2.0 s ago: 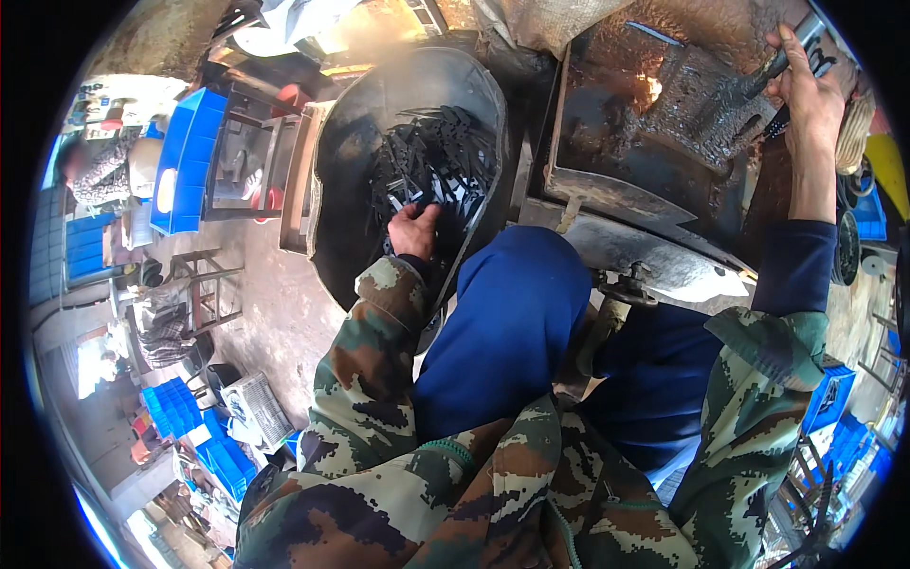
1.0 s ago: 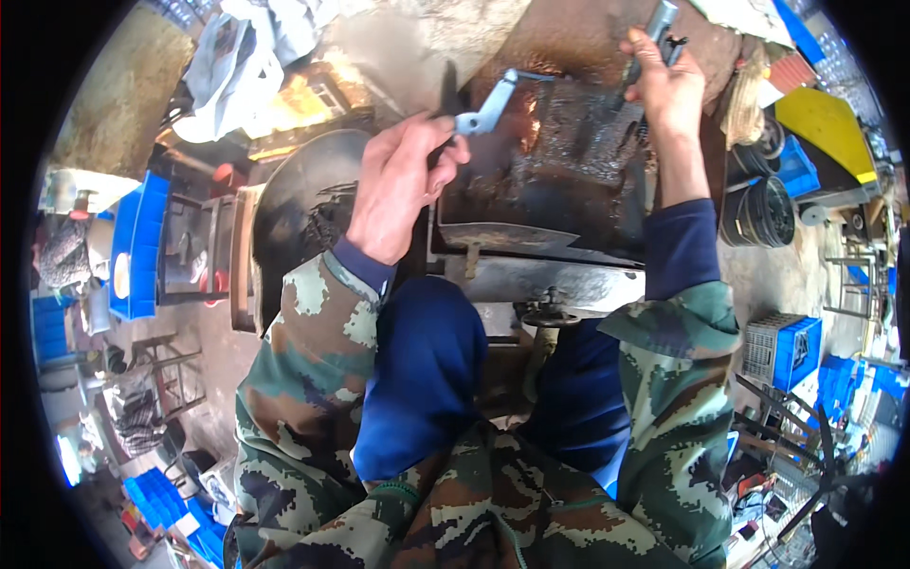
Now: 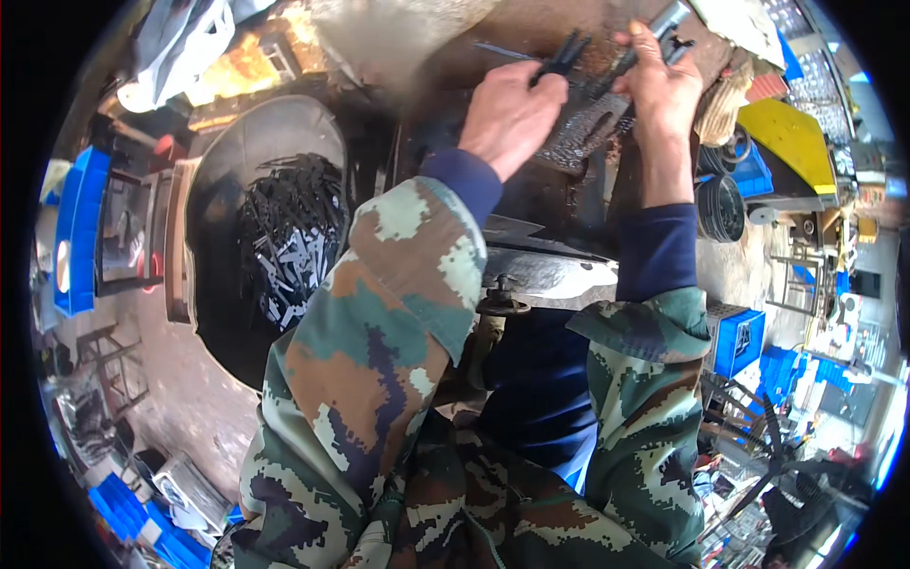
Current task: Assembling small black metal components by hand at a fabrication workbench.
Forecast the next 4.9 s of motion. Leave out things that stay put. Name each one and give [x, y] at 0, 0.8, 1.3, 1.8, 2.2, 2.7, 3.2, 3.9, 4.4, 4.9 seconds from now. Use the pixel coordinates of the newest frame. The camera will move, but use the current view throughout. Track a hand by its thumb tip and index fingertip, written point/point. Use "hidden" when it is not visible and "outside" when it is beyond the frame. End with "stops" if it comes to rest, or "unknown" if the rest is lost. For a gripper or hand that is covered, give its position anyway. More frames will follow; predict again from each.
steel lever handle: [640, 47] [640, 52] [639, 49] [643, 96] [607, 288] [565, 307] stops
stack of black metal plier halves: [674, 57] [672, 64] [670, 53] [677, 108] [618, 289] [638, 264] [667, 192] [671, 202] [670, 202] [689, 213]
small bunch of black metal blanks: [557, 63] [575, 57] [567, 49] [529, 41] [539, 68] [514, 131] [580, 120] [522, 126] [535, 141] [537, 137]
single notched metal plier half: hidden hidden hidden hidden hidden [544, 155] [602, 128] [599, 174] [594, 176] [609, 184]
left hand: [554, 84]/[550, 97] [572, 81]/[572, 91] [570, 70]/[561, 84] [536, 64]/[526, 71] [537, 88]/[526, 95] [501, 144]/[495, 136] [580, 149]/[573, 162] [507, 138]/[502, 144] [513, 146]/[523, 137] [515, 138]/[517, 133]
right hand: [634, 26]/[636, 33] [640, 31]/[639, 32] [634, 24]/[634, 30] [640, 79]/[633, 77] [576, 294]/[583, 261] [604, 276]/[595, 260] [654, 165]/[642, 153] [650, 176]/[641, 175] [653, 175]/[638, 172] [681, 192]/[655, 179]

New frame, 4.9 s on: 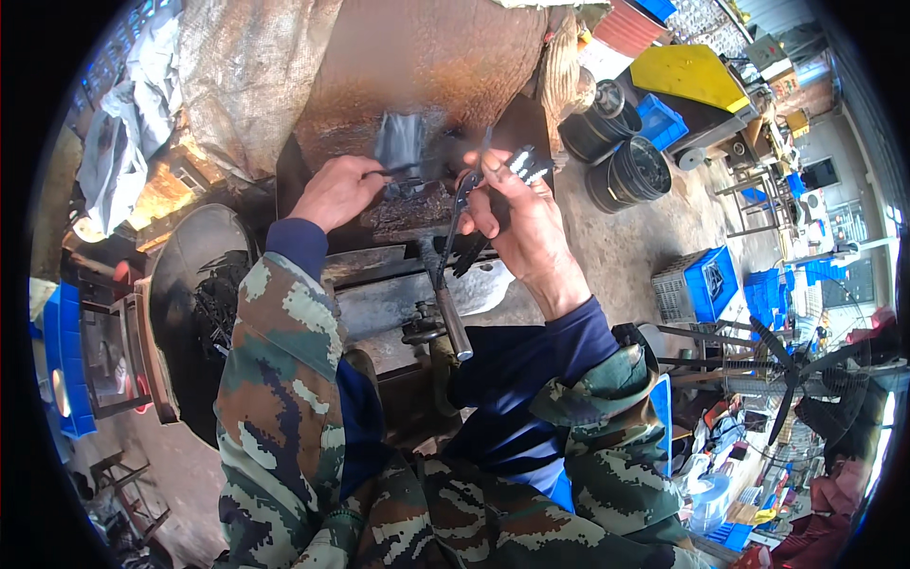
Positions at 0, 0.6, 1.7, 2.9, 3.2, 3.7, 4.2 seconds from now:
stack of black metal plier halves: [515, 174] [513, 165] [494, 220] [653, 307] [662, 416] [647, 559] outside
small bunch of black metal blanks: [392, 172] [429, 167] [361, 121] [397, 187] [345, 408] outside outside
single notched metal plier half: [466, 185] [430, 164] [412, 170] [523, 130] [523, 159] [529, 226] [515, 274]
left hand: [372, 181]/[377, 176] [436, 178]/[443, 178] [419, 143]/[410, 141] [527, 201]/[546, 185] [521, 443]/[568, 347] outside outside
right hand: [494, 159]/[471, 160] [485, 151]/[475, 147] [456, 208]/[441, 207] [597, 258]/[543, 254] [597, 420]/[539, 373] outside/[554, 537] outside

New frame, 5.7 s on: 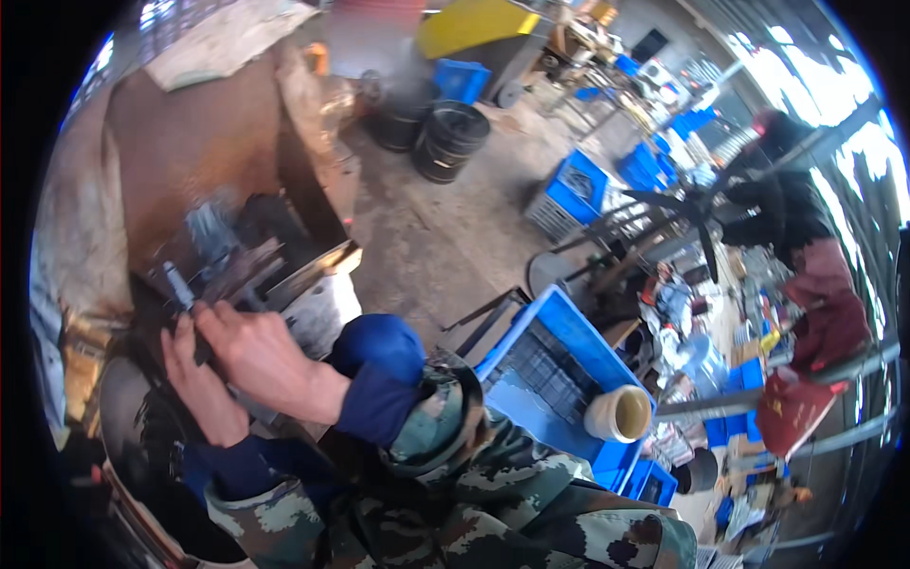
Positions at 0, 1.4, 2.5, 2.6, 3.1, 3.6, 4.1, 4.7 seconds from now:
stack of black metal plier halves: hidden [361, 251] [339, 293] [338, 292] [327, 294] [299, 294] [284, 312] [282, 315]
left hand: [178, 321]/[179, 314] [130, 368]/[139, 351] unknown
right hand: [224, 346]/[210, 309] [360, 206]/[353, 211] [335, 227]/[321, 239] [335, 226]/[321, 238] [317, 228]/[309, 238] [273, 298]/[281, 295] [277, 317]/[269, 312] [277, 318]/[267, 313]

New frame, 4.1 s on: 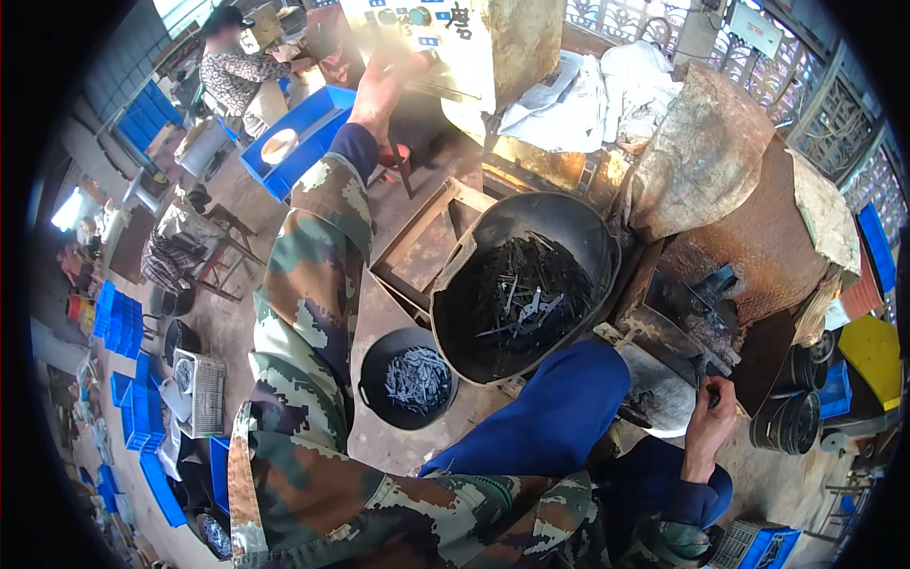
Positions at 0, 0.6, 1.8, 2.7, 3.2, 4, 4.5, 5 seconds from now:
stack of black metal plier halves: [714, 397] [711, 396] [773, 414] [673, 552] outside outside outside outside
left hand: [426, 61]/[396, 47] [424, 34]/[383, 5] [733, 355]/[762, 379] [774, 498]/[769, 513] [775, 487]/[780, 487] [696, 291]/[701, 300] [694, 276]/[700, 285] [670, 292]/[674, 305]
right hand: [707, 390]/[713, 386] [705, 391]/[711, 383] [782, 395]/[781, 373] outside/[663, 560] outside outside outside outside

